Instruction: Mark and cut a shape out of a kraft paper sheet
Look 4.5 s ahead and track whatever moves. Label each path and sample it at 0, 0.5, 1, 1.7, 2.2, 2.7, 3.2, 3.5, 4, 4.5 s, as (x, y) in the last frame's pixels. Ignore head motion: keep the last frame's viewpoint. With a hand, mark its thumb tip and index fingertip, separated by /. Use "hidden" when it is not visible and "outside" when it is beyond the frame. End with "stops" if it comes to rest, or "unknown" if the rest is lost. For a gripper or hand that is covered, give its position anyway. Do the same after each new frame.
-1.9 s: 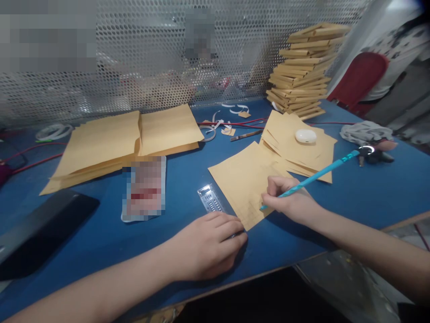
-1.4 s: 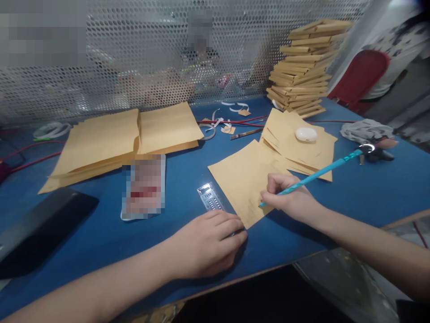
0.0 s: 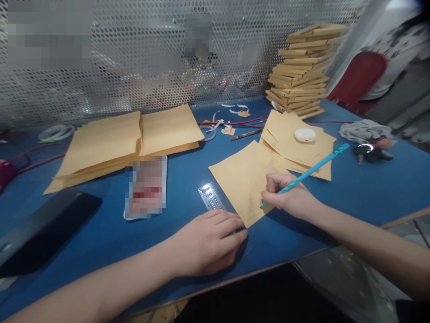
turquoise pencil: (306, 176) (304, 174) (303, 175) (304, 175) (348, 160) (313, 168) (300, 161) (314, 161) (335, 160) (333, 150)
kraft paper sheet: (250, 180) (250, 181) (251, 181) (252, 181) (255, 180) (261, 181) (257, 164) (256, 166) (264, 175) (264, 175)
left hand: (238, 244)/(252, 236) (238, 244)/(252, 236) (239, 244)/(252, 236) (237, 244)/(252, 237) (241, 247)/(251, 238) (241, 245)/(246, 235) (231, 229)/(239, 224) (233, 231)/(241, 227) (232, 232)/(242, 227) (230, 220)/(237, 214)
right hand: (263, 195)/(277, 196) (263, 195)/(277, 196) (264, 196)/(277, 197) (264, 192)/(278, 195) (278, 140)/(282, 159) (274, 159)/(283, 157) (276, 156)/(283, 150) (280, 160)/(288, 155) (289, 162)/(301, 157) (287, 136)/(298, 149)

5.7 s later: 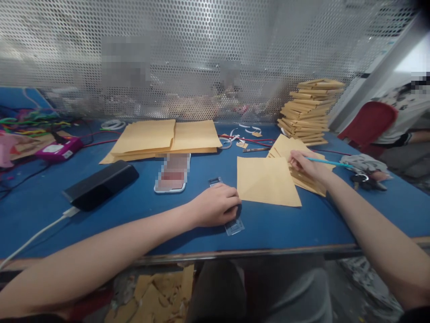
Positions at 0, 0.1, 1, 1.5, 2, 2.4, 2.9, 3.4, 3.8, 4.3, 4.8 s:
turquoise pencil: (322, 161) (326, 159) (300, 181) (302, 181) (301, 180) (303, 180) (303, 177) (294, 172) stops
left hand: (236, 207)/(241, 206) (236, 207)/(241, 206) (235, 217)/(248, 217) stops
right hand: (291, 151)/(291, 162) (293, 147)/(290, 160) (262, 195)/(275, 195) (263, 197)/(275, 198) (263, 197)/(274, 197) (264, 195)/(274, 196) (262, 190)/(274, 193) (255, 188)/(269, 191) stops

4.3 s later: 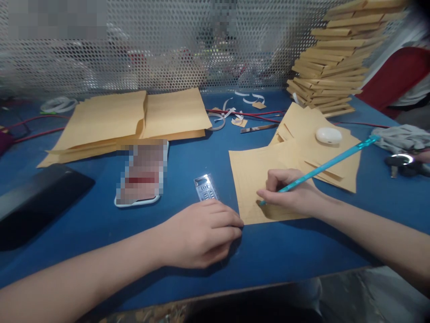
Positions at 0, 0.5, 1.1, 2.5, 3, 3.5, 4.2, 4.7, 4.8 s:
turquoise pencil: (320, 169) (316, 167) (314, 165) (362, 232) (359, 230) (359, 228) (402, 216) (406, 202) (408, 205)
right hand: (257, 191)/(278, 196) (259, 193)/(280, 197) (260, 192)/(283, 194) (272, 210)/(290, 226) (273, 210)/(291, 226) (273, 209)/(291, 225) (299, 192)/(318, 199) (304, 193)/(328, 206) (304, 195)/(327, 207)

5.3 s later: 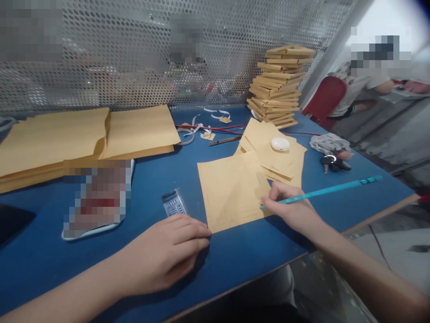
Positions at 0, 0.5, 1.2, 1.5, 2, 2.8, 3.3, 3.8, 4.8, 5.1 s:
turquoise pencil: (323, 191) (321, 189) (316, 187) (315, 186) (326, 188) (324, 188) (324, 189) (326, 188) (317, 182) (311, 179)

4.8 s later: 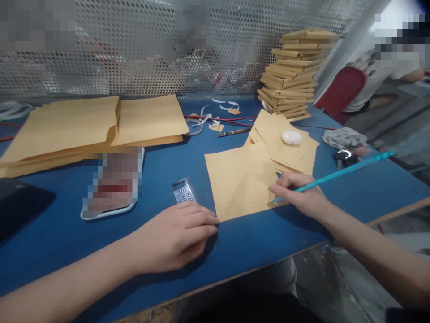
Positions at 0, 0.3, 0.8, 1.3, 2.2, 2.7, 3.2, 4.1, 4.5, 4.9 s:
turquoise pencil: (333, 176) (327, 173) (324, 171) (323, 173) (321, 200) (326, 226) (378, 188) (269, 154) stops
kraft paper sheet: (244, 179) (244, 180) (244, 179) (244, 180) (247, 181) (252, 210) (260, 214) (253, 212) stops
left hand: (207, 236)/(222, 235) (207, 236)/(222, 235) (208, 236)/(222, 235) (208, 235)/(222, 235) (207, 237)/(222, 237) (210, 243)/(227, 219) (211, 238)/(223, 219) (205, 231)/(223, 215) (204, 231)/(222, 217) (205, 229)/(221, 219)
right hand: (270, 186)/(288, 196) (267, 189)/(286, 195) (269, 190)/(289, 195) (267, 190)/(287, 195) (277, 170)/(286, 171) (280, 192)/(286, 194) (294, 163)/(286, 177) (225, 168)/(239, 172) stops

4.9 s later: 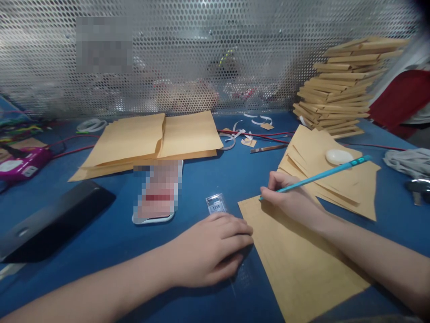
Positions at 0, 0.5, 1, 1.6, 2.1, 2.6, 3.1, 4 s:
right hand: (261, 188)/(278, 194) (261, 189)/(279, 195) (261, 188)/(277, 193) (260, 189)/(277, 193) (262, 189)/(277, 193) (262, 189)/(280, 195) (260, 197)/(277, 201) (262, 195)/(279, 200)

